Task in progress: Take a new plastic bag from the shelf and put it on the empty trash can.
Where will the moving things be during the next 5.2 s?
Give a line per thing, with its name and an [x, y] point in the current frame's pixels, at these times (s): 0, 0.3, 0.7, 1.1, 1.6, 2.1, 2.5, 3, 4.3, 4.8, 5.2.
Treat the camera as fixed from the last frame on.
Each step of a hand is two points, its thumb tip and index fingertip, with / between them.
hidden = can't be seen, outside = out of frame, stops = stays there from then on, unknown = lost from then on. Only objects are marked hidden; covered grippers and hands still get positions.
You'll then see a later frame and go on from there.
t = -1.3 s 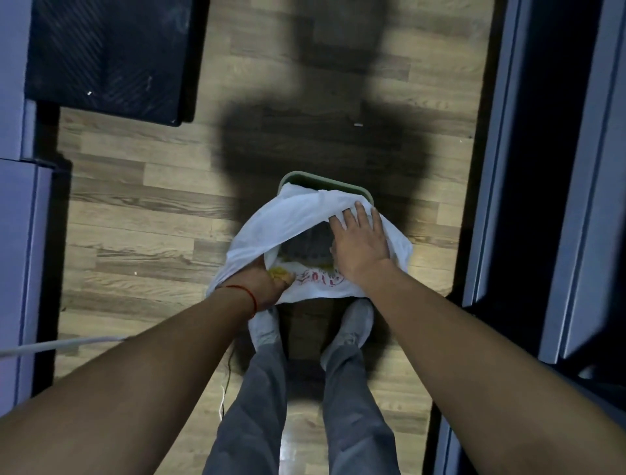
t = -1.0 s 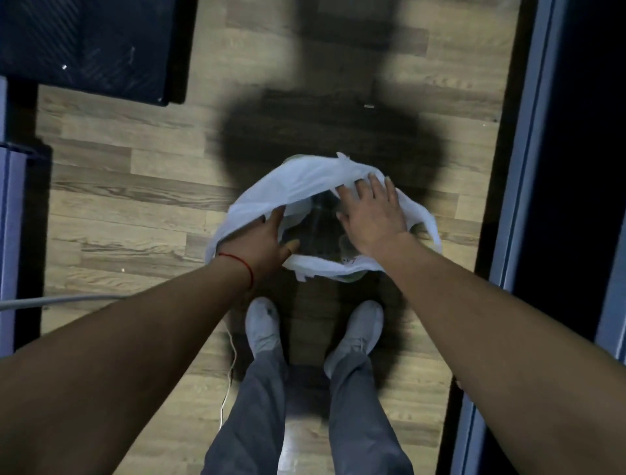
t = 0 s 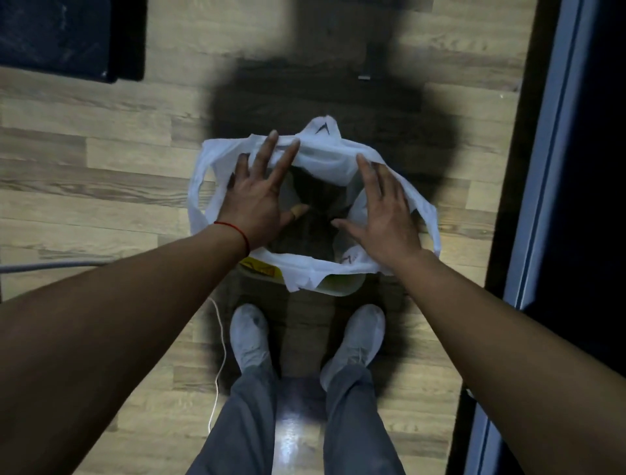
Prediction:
white plastic bag with red and yellow print: [315, 208] [315, 199] [309, 216] [307, 231] [308, 222] [310, 218] [309, 233] [310, 226] [314, 216] [314, 218] [313, 221]
left hand: [302, 206]/[292, 140] [303, 178]/[270, 111] [283, 252]/[270, 181] [272, 299]/[268, 217] [258, 279]/[264, 208] [256, 254]/[252, 202] [263, 297]/[260, 204] [260, 292]/[261, 200] [287, 217]/[286, 190] [281, 222]/[277, 191] [281, 237]/[276, 210]
right hand: [334, 220]/[363, 155] [337, 194]/[374, 134] [342, 259]/[382, 187] [336, 297]/[358, 220] [341, 295]/[369, 217] [375, 265]/[389, 209] [356, 292]/[370, 212] [360, 258]/[377, 207] unknown

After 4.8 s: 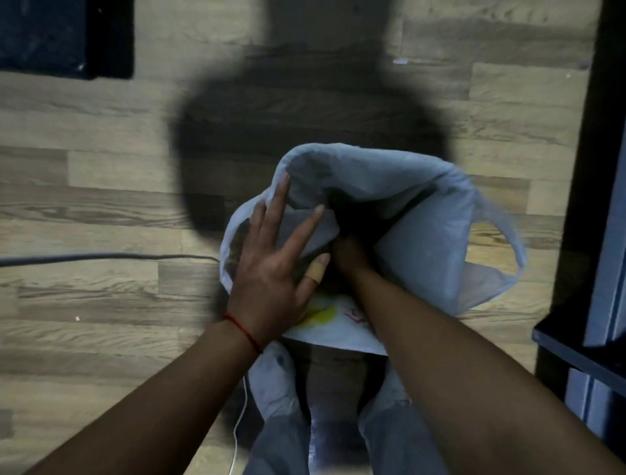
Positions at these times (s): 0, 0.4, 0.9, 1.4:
white plastic bag with red and yellow print: [370, 245] [367, 248] [363, 245] [363, 258]
left hand: [323, 252]/[316, 210] [323, 273]/[314, 235] [333, 316]/[307, 243] [341, 345]/[299, 243]

